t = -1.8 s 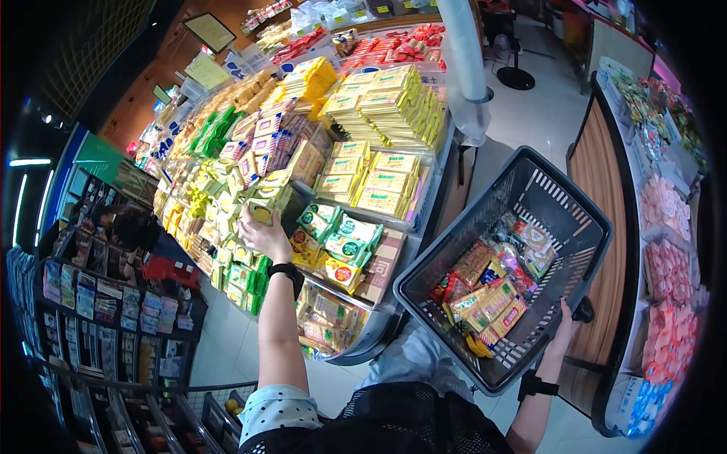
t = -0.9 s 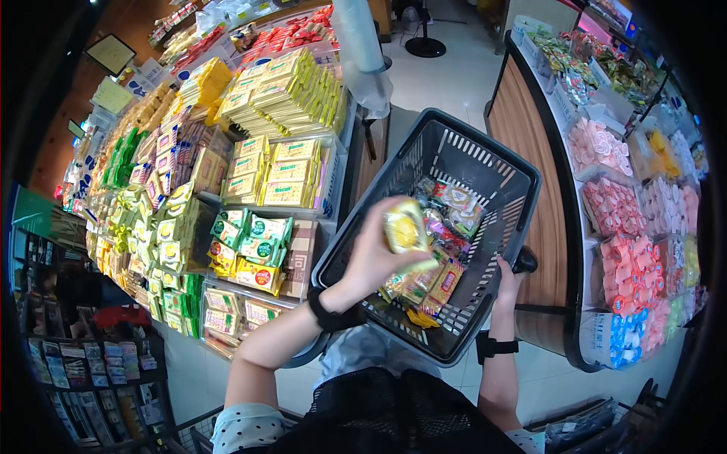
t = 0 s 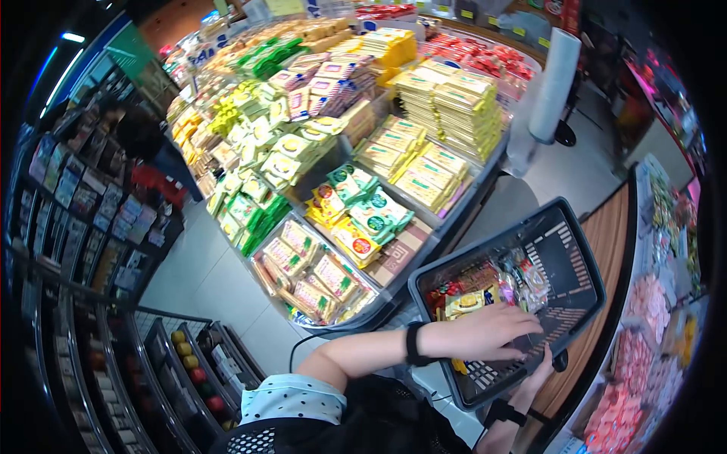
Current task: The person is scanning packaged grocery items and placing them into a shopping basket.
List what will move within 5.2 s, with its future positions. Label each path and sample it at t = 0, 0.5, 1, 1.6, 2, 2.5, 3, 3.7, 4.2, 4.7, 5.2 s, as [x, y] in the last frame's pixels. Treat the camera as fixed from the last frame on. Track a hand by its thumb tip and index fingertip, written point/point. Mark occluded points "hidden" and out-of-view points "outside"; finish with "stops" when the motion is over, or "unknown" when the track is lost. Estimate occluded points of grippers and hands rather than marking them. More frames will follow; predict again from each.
pale yellow lemon cracker pack: [484, 315] [468, 321] [468, 321] [468, 321] [468, 321] hidden hidden hidden hidden hidden hidden
green-edged cracker pack: [244, 211] [244, 208] [245, 206] [241, 206] [341, 231] [487, 307] [476, 309] [458, 305] stops
green-edged cracker pack: hidden hidden hidden [247, 211] [347, 237] [488, 313] [482, 318] [464, 321] stops
left hand: [518, 357]/[535, 330] [264, 210]/[234, 207] [262, 208]/[241, 210] [236, 211]/[241, 212] [342, 258]/[333, 242] [473, 336]/[484, 301] [464, 333]/[464, 305] [450, 339]/[443, 329] [361, 309]/[373, 270] [211, 159]/[217, 162] [226, 147]/[227, 157]
right hand: [550, 345]/[544, 342] [548, 345]/[546, 345] [548, 346]/[545, 344] [549, 346]/[547, 342] [547, 345]/[549, 344] [546, 347]/[550, 346] [548, 343]/[547, 340] [540, 350]/[547, 346] [529, 342]/[530, 337] [531, 327]/[534, 325] [535, 329]/[539, 330]

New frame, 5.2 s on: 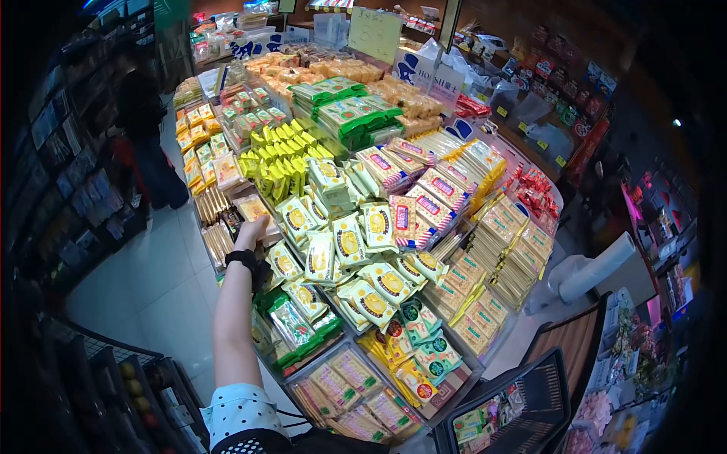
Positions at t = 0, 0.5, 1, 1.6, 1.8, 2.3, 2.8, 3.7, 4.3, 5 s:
dark gray shopping basket: [505, 412] [502, 421] [506, 421] [517, 427] [516, 426] [516, 426] [515, 426] [513, 423] [547, 428] [536, 426]
beige and orange cracker pack: [254, 212] [228, 226] [374, 371] [500, 446] [484, 446] [499, 447] [488, 441] [545, 429] [532, 432] [534, 429]
beige and orange cracker pack: [259, 221] [227, 237] [360, 369] [487, 446] [470, 445] [484, 452] [471, 429] stops
left hand: [268, 214]/[265, 228] [223, 233]/[229, 236] [365, 401]/[357, 381] [489, 448]/[494, 435] [476, 446]/[483, 433] outside/[504, 449] [464, 453]/outside [536, 439]/[548, 429] [521, 444]/[530, 438] [523, 441]/[530, 437]
right hand: [525, 441]/[525, 439] [524, 453]/[523, 450] outside [523, 452]/[527, 451] [521, 452]/[528, 451] [526, 453]/[531, 452] [526, 453]/outside outside outside outside

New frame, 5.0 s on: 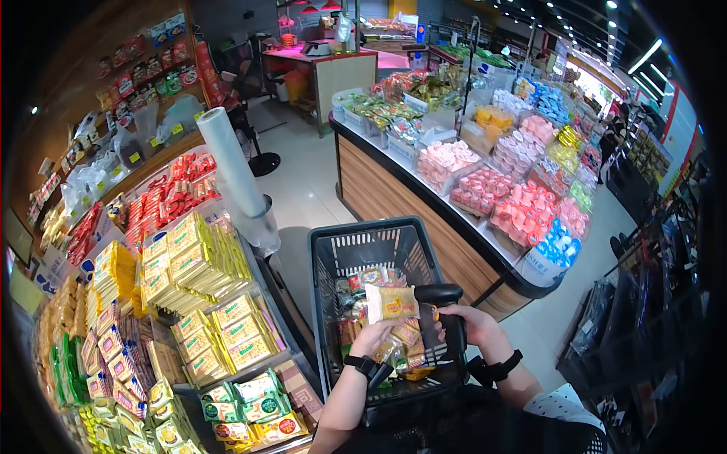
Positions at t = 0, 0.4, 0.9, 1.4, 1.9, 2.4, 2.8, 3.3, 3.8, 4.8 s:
dark gray shopping basket: [384, 306] [381, 310] [364, 335] [354, 335] [346, 339] [375, 319] [378, 314] [389, 314] [400, 310] [396, 311]
black barcode scanner: [443, 302] [446, 301] [435, 322] [413, 337] [392, 350] [428, 334] [431, 340] [440, 335] [444, 331] [446, 342]
beige and orange cracker pack: [392, 303] [385, 302] [272, 440] outside outside outside stops
beige and orange cracker pack: [378, 353] [378, 353] [378, 353] [378, 353] [378, 353] [378, 353] [378, 353] [383, 341] [376, 326] [400, 322]
left hand: [403, 320]/[405, 305] [406, 327]/[396, 296] outside/[271, 436] outside outside outside outside [403, 351]/[388, 338] [395, 344]/[371, 329] [423, 338]/[406, 307]
right hand: [444, 310]/[436, 311] [444, 308]/[437, 312] [443, 326]/[427, 314] [418, 328]/[408, 327] [400, 347]/[392, 348] [427, 344]/[429, 339] [428, 357]/[423, 343] [440, 352]/[436, 346] [454, 350]/[444, 338] [461, 363]/[448, 355]

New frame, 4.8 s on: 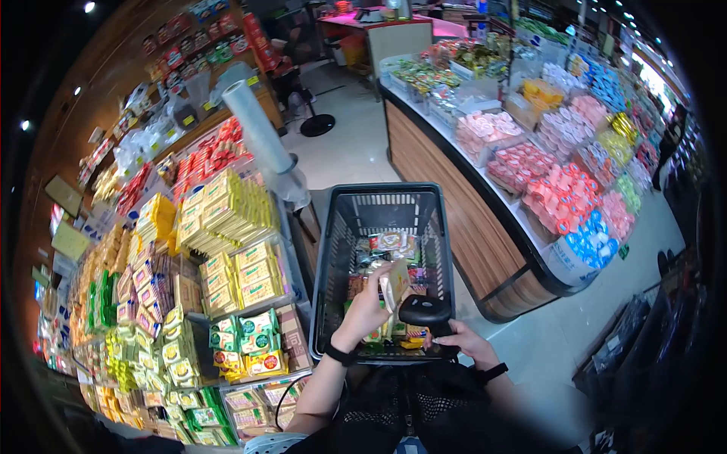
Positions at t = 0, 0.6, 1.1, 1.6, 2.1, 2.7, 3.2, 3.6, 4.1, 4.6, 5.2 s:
dark gray shopping basket: [384, 272] [376, 286] [375, 279] [385, 277] [377, 276] [379, 273] [382, 272] [380, 273] [372, 279] [382, 282] [375, 281]
black barcode scanner: [429, 316] [440, 300] [439, 295] [450, 300] [446, 300] [446, 298] [445, 298] [440, 299] [440, 294] [450, 291] [446, 295]
green-edged cracker pack: hidden [362, 322] [362, 322] [362, 322] [362, 322] [381, 319] [373, 315] [375, 277] [361, 298] [200, 392] [194, 416]
beige and orange cracker pack: [394, 286] [212, 398] [158, 422] [148, 397] stops
left hand: [400, 304]/[387, 269] [188, 402]/[193, 382] [153, 425]/[152, 420] [150, 400]/[152, 400] [126, 388]/[118, 385] [373, 305]/[362, 292] [353, 295]/[352, 290] [368, 290]/[368, 282] [356, 309]/[355, 299] [202, 411]/[191, 407] [215, 426]/[201, 407]
right hand: [438, 342]/[429, 330] [455, 315]/[445, 310] [449, 307]/[440, 304] [459, 302]/[448, 303] [458, 305]/[441, 308] [459, 302]/[437, 308] [457, 305]/[438, 310] [451, 306]/[433, 312] [462, 300]/[444, 307] [467, 294]/[445, 304] [462, 297]/[440, 302]

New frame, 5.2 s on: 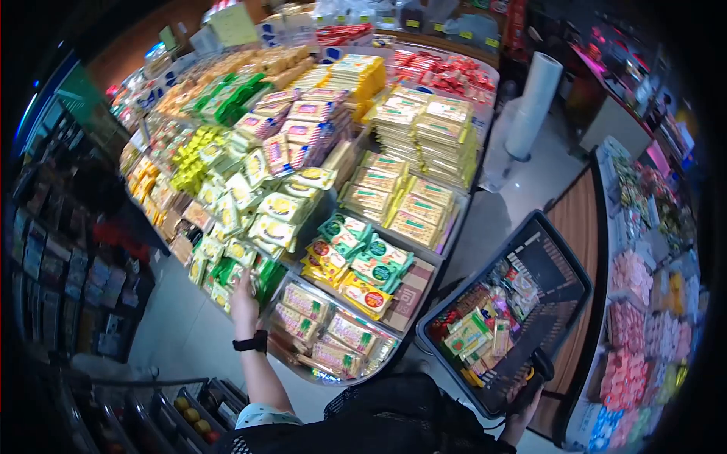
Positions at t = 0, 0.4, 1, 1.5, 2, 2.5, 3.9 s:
dark gray shopping basket: [507, 313] [514, 312] [534, 322] [551, 325] [555, 330] [553, 324] [526, 318]
green-edged cracker pack: [467, 335] [467, 335] [474, 346] [470, 343] [463, 346] [465, 342] [511, 324]
left hand: [248, 299]/[251, 272] [404, 295]/[410, 274] [473, 347]/[482, 322] [480, 349]/[479, 318] [477, 350]/[475, 308] [474, 342]/[473, 305] [508, 319]/[513, 315]

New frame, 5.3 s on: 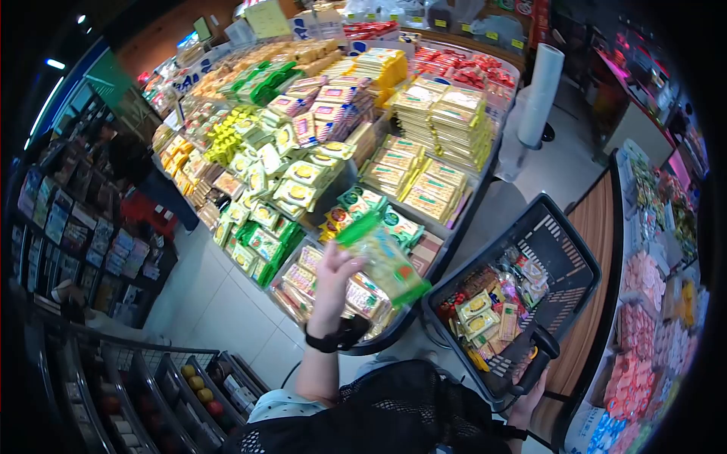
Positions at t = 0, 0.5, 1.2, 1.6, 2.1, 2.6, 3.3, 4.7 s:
dark gray shopping basket: [512, 301] [512, 295] [517, 294] [524, 294] [528, 294] [526, 295] [523, 295] [516, 289]
pale yellow lemon cracker pack: [474, 305] [474, 305] [474, 305] [481, 303] [496, 313] [514, 311] [504, 278] [305, 174]
green-edged cracker pack: [384, 257] [259, 241] stops
left hand: [360, 261]/[350, 235] [261, 260]/[259, 242] [390, 264]/[401, 246] [504, 333]/[499, 319] [496, 324]/[503, 298] [517, 320]/[528, 299] [506, 292]/[511, 257] [295, 212]/[294, 172]

